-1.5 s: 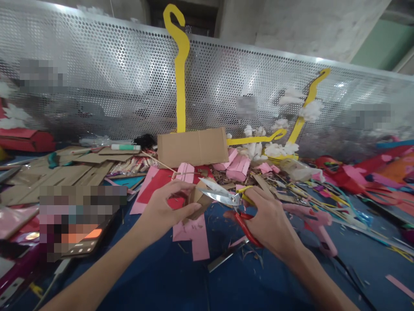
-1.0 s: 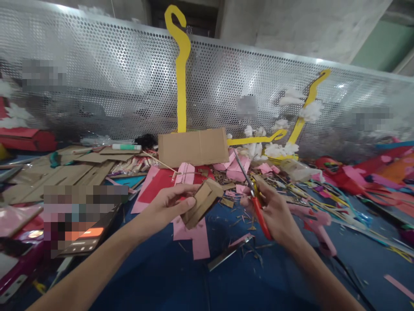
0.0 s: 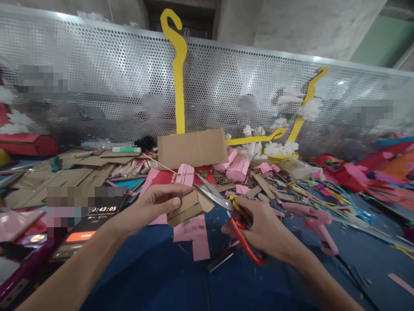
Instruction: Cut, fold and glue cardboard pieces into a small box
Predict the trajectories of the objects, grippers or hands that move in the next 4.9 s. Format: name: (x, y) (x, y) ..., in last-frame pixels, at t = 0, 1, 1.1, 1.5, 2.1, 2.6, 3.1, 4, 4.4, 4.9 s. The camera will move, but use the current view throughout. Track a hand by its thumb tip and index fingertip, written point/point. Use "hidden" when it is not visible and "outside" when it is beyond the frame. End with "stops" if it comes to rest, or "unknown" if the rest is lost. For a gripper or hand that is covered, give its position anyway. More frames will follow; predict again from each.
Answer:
small brown cardboard box: (190, 206) (186, 202) (186, 202) (185, 204) (186, 219) (181, 218) (179, 222) (178, 224) (179, 229) (182, 228)
scissors with red and yellow handles: (231, 208) (229, 209) (229, 209) (228, 208) (227, 215) (226, 214) (222, 219) (221, 220) (220, 225) (224, 221)
left hand: (181, 201)/(191, 190) (179, 197)/(190, 189) (178, 198)/(189, 190) (176, 197)/(187, 191) (180, 207)/(189, 209) (177, 201)/(185, 204) (179, 204)/(189, 212) (176, 204)/(186, 208) (176, 210)/(191, 212) (176, 211)/(185, 218)
right hand: (223, 227)/(241, 221) (221, 231)/(240, 226) (222, 230)/(240, 226) (220, 229)/(234, 217) (214, 237)/(235, 226) (216, 235)/(230, 221) (222, 246)/(226, 225) (218, 246)/(225, 220) (213, 253)/(227, 229) (213, 238)/(238, 232)

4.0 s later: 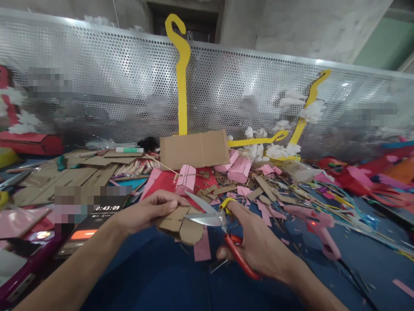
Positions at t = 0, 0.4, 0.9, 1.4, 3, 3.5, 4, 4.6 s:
small brown cardboard box: (180, 224) (181, 229) (184, 228) (180, 227) (182, 222) (171, 246) (167, 261) (167, 257)
scissors with red and yellow handles: (223, 221) (222, 226) (225, 222) (222, 224) (230, 211) (218, 233) (215, 244) (216, 239)
left hand: (178, 205)/(188, 209) (179, 210)/(193, 212) (178, 211)/(187, 218) (178, 209)/(190, 214) (180, 202)/(184, 209) (180, 222)/(177, 221) (182, 231)/(181, 241) (180, 228)/(179, 236)
right hand: (219, 247)/(226, 221) (215, 253)/(228, 230) (214, 239)/(240, 234) (215, 248)/(223, 222) (221, 232)/(230, 222) (215, 258)/(219, 228) (214, 265)/(224, 243) (211, 271)/(215, 233)

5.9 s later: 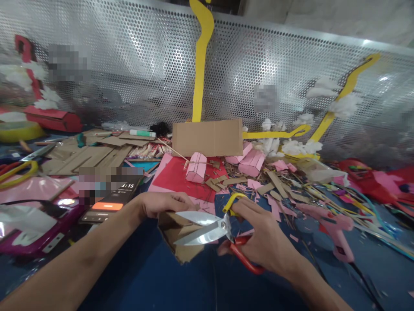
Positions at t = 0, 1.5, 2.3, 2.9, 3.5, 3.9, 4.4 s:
small brown cardboard box: (179, 235) (179, 239) (180, 238) (192, 213) (198, 189) (198, 212) (196, 190)
scissors with red and yellow handles: (225, 226) (224, 231) (224, 230) (248, 199) (244, 195) (238, 198) (247, 189)
left hand: (194, 211)/(189, 221) (196, 216)/(180, 223) (196, 215)/(185, 227) (200, 195)/(203, 202) (199, 173)/(212, 185) (213, 205)/(216, 200) (200, 169)/(204, 178)
right hand: (221, 240)/(225, 221) (222, 244)/(228, 229) (221, 242)/(231, 231) (231, 214)/(243, 211) (232, 205)/(246, 206) (233, 211)/(245, 206) (236, 199)/(248, 200)

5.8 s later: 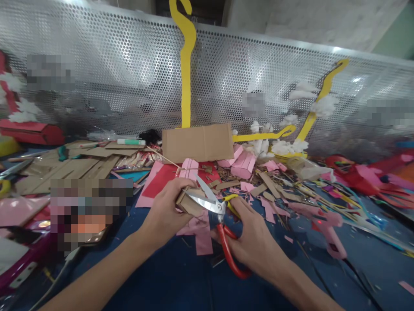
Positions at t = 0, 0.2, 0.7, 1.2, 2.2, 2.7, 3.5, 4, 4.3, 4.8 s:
small brown cardboard box: (191, 202) (190, 202) (190, 200) (192, 201) (193, 202) (190, 196) (195, 202) (194, 202) (196, 202) (189, 193)
scissors with red and yellow handles: (221, 209) (221, 209) (219, 210) (222, 207) (224, 207) (230, 204) (225, 208) (225, 208) (229, 209) (246, 193)
left hand: (194, 206)/(196, 189) (193, 205)/(195, 189) (189, 202)/(192, 188) (191, 204)/(194, 189) (198, 206)/(197, 192) (197, 202)/(198, 187) (196, 205)/(199, 192) (197, 205)/(200, 190) (200, 206)/(203, 190) (207, 203)/(200, 186)
right hand: (224, 227)/(228, 218) (220, 226)/(228, 222) (214, 226)/(229, 225) (216, 224)/(227, 215) (224, 224)/(232, 220) (223, 216)/(235, 215) (222, 221)/(235, 221) (221, 221)/(235, 222) (221, 217)/(240, 223) (237, 196)/(231, 205)

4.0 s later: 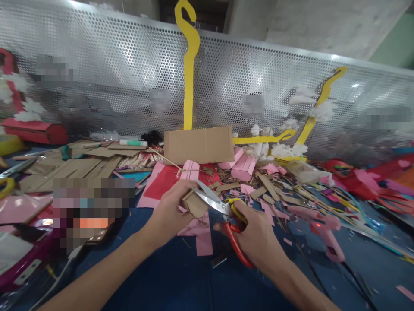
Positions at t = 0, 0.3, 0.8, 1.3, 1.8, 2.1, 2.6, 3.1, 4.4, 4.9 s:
small brown cardboard box: (195, 203) (197, 203) (191, 194) (191, 213) (188, 216) (188, 213) (189, 195) stops
scissors with red and yellow handles: (226, 210) (230, 211) (246, 195) (241, 197) (240, 197) (238, 198) (234, 201) (221, 215) stops
left hand: (198, 206)/(201, 191) (202, 207)/(204, 191) (209, 204)/(202, 187) (205, 212)/(204, 192) (208, 222)/(201, 198) (206, 210)/(201, 193) (189, 181)/(194, 183) (188, 182)/(195, 185) (195, 184)/(200, 188) (191, 185)/(193, 189)
right hand: (221, 223)/(235, 223) (221, 218)/(240, 224) (238, 198)/(231, 207) (233, 203)/(228, 210) (230, 206)/(225, 208) (229, 208)/(224, 209) (225, 210)/(225, 214) (221, 226)/(229, 217) (229, 223)/(235, 224) (230, 223)/(234, 224)

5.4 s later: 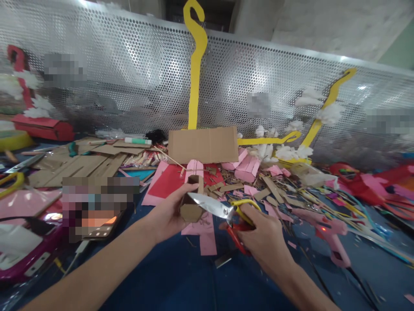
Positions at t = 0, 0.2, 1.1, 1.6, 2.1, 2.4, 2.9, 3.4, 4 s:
small brown cardboard box: (192, 199) (191, 196) (190, 189) (186, 191) (182, 192) (182, 193) (183, 193) (181, 198) (182, 201)
scissors with red and yellow handles: (230, 213) (239, 203) (222, 219) (219, 220) (218, 222) stops
left hand: (198, 184)/(202, 188) (196, 182)/(202, 185) (188, 182)/(200, 178) (185, 175)/(196, 177) (184, 175)/(193, 176) (185, 175)/(195, 182) (186, 176)/(194, 185) (183, 177)/(187, 184) (187, 179)/(192, 187)
right hand: (233, 220)/(242, 226) (231, 212)/(244, 215) (232, 229)/(229, 217) (234, 230)/(229, 219) (232, 230)/(227, 218) (231, 230)/(227, 218) (227, 229)/(225, 219) (228, 229)/(227, 228) (232, 227)/(233, 234)

